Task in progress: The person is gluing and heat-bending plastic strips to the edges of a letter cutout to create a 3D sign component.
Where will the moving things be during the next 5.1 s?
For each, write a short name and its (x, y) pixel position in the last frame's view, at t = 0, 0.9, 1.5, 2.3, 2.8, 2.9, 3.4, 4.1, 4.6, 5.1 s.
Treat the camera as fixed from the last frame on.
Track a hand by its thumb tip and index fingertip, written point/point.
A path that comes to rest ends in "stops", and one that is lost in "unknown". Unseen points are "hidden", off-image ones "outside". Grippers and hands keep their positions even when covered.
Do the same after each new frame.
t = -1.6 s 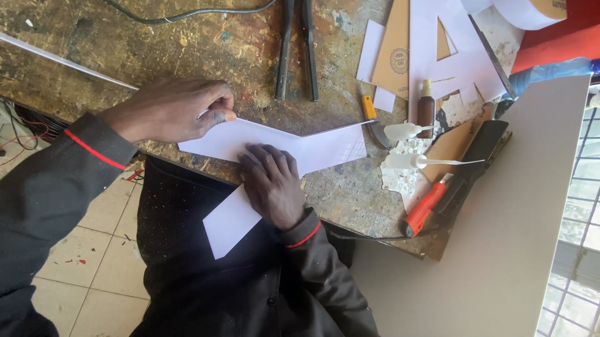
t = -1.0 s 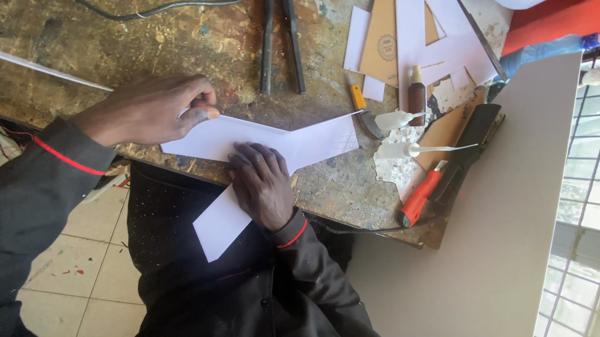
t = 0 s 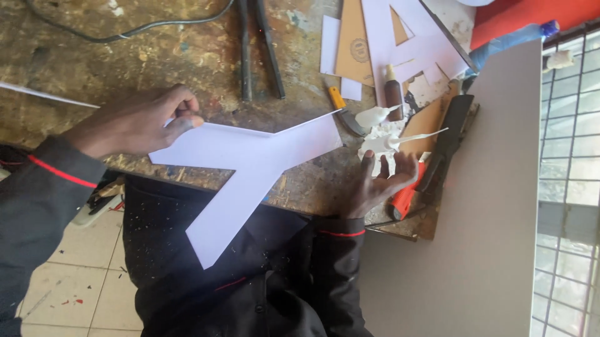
white glue bottle with long nozzle: (380, 145) (311, 170) (277, 171) (305, 175) (270, 169) (274, 168) (344, 177) (345, 164) stops
small brown spray bottle: (393, 95) (393, 95) (393, 95) (393, 95) (393, 95) (393, 95) (393, 95) (393, 95) (393, 95) (410, 100)
right hand: (372, 153)/(402, 153) (304, 170)/(316, 151) (266, 179)/(280, 159) (295, 182)/(309, 165) (264, 177)/(276, 160) (269, 176)/(282, 159) (339, 185)/(354, 173) (333, 166)/(343, 154) (395, 146)/(398, 130) (403, 112)/(419, 103)

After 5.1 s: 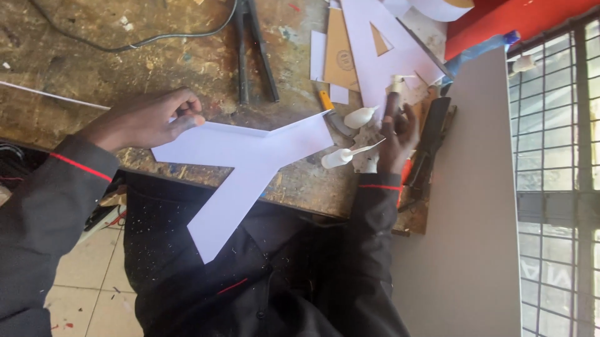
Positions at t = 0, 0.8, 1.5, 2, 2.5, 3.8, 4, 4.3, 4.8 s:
long white plastic strip: (212, 124) (207, 124) (207, 125) (210, 124) (215, 126) (191, 122) stops
small brown spray bottle: (393, 103) (283, 167) hidden hidden hidden hidden hidden hidden hidden
yellow and black utility knife: (333, 112) (333, 112) (333, 112) (333, 112) (333, 113) (273, 151) (274, 149) (265, 150) (226, 127)
left hand: (201, 121)/(196, 112) (191, 122)/(194, 114) (198, 129)/(200, 116) (198, 122)/(193, 109) (201, 121)/(195, 94) (279, 160)/(278, 157) (276, 155)/(277, 160) (265, 152)/(267, 162) (204, 96)/(231, 109)
right hand: (387, 114)/(402, 106) (286, 172)/(297, 149) (180, 142)/(161, 120) (356, 187)/(347, 178) (342, 137)/(345, 125) (295, 142)/(287, 140) (293, 141)/(284, 146) (309, 149)/(296, 154) (275, 170)/(268, 170)

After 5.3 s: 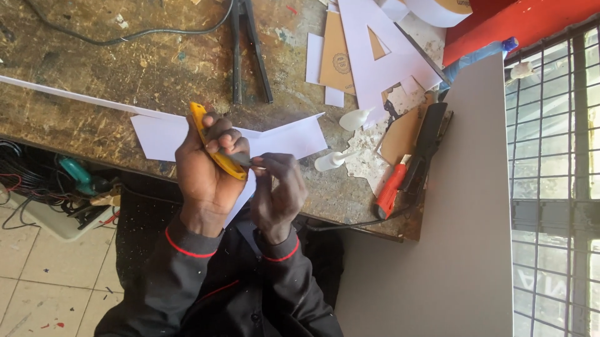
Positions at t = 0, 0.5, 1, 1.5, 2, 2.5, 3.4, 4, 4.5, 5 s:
long white plastic strip: (174, 118) (174, 118) (174, 118) (174, 118) (174, 118) (174, 118) (171, 116) (184, 147) (186, 153) (190, 151)
yellow and black utility knife: (214, 145) (226, 151) (218, 146) (209, 148) (239, 138) hidden hidden hidden hidden hidden
left hand: (189, 116)/(207, 122) (206, 124)/(219, 128) (201, 121)/(213, 126) (194, 120)/(206, 130) (239, 125)/(238, 110) (161, 117)/(161, 112) (135, 115)/(153, 106) (150, 140)/(165, 128) (163, 142)/(165, 137) (165, 141)/(165, 136)
right hand: (258, 162)/(252, 161) (280, 155)/(275, 152) (242, 177)/(232, 156) (256, 182)/(253, 165) (236, 165)/(250, 134) (176, 118)/(167, 86) (245, 149)/(243, 134) (272, 145)/(281, 134) (280, 149)/(293, 148) (293, 195)/(305, 190)

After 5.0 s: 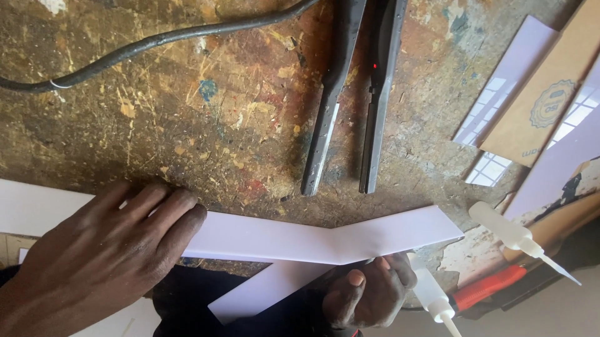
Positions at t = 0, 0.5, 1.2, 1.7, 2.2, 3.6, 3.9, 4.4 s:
white Y-shaped letter cutout: (291, 271) (291, 271) (291, 271) (291, 271) (291, 271) (317, 267) (334, 268) (346, 276)
long white plastic strip: (220, 235) (218, 232) (216, 216) (213, 187) (211, 162) (233, 220) (256, 239) (296, 256)
white glue bottle with long nozzle: (430, 293) (430, 293) (430, 293) (430, 293) (465, 296) (522, 274) stops
left hand: (183, 233)/(184, 213) (178, 228)/(183, 209) (163, 210)/(187, 200) (170, 190)/(180, 181) (163, 169)/(180, 152) (213, 226)/(194, 219) (236, 254)/(216, 227) (280, 268)/(253, 238)
right hand: (351, 334)/(369, 316) (359, 292)/(377, 272) (363, 304)/(370, 277) (398, 308)/(419, 313) (441, 283)/(470, 282) (335, 269)/(374, 245) (352, 256)/(397, 228) (303, 261)/(344, 240)

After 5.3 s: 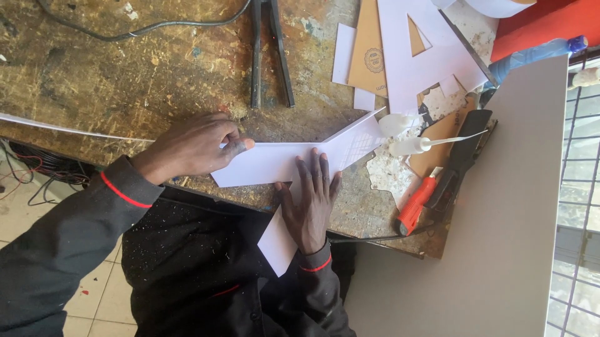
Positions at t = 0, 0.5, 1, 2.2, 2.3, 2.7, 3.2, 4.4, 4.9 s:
right hand: (276, 183)/(296, 158) (276, 185)/(296, 160) (283, 170)/(291, 143) (287, 169)/(298, 141) stops

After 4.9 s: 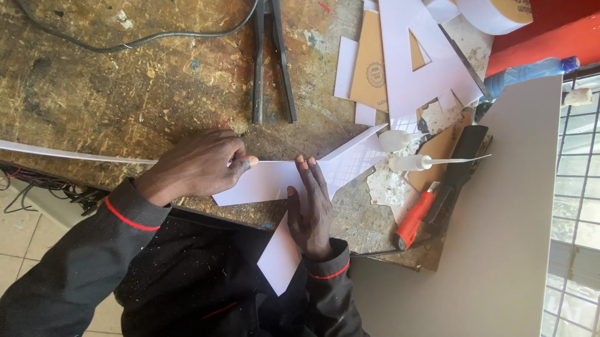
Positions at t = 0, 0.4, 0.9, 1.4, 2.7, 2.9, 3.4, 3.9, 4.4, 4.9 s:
right hand: (292, 187)/(303, 162) (292, 187)/(304, 162) (289, 188)/(303, 162) (290, 188)/(303, 161) (290, 188)/(303, 162) (290, 189)/(303, 162) (289, 188)/(300, 163) (308, 163)/(301, 153) (261, 145)/(259, 152) (260, 148)/(260, 148)

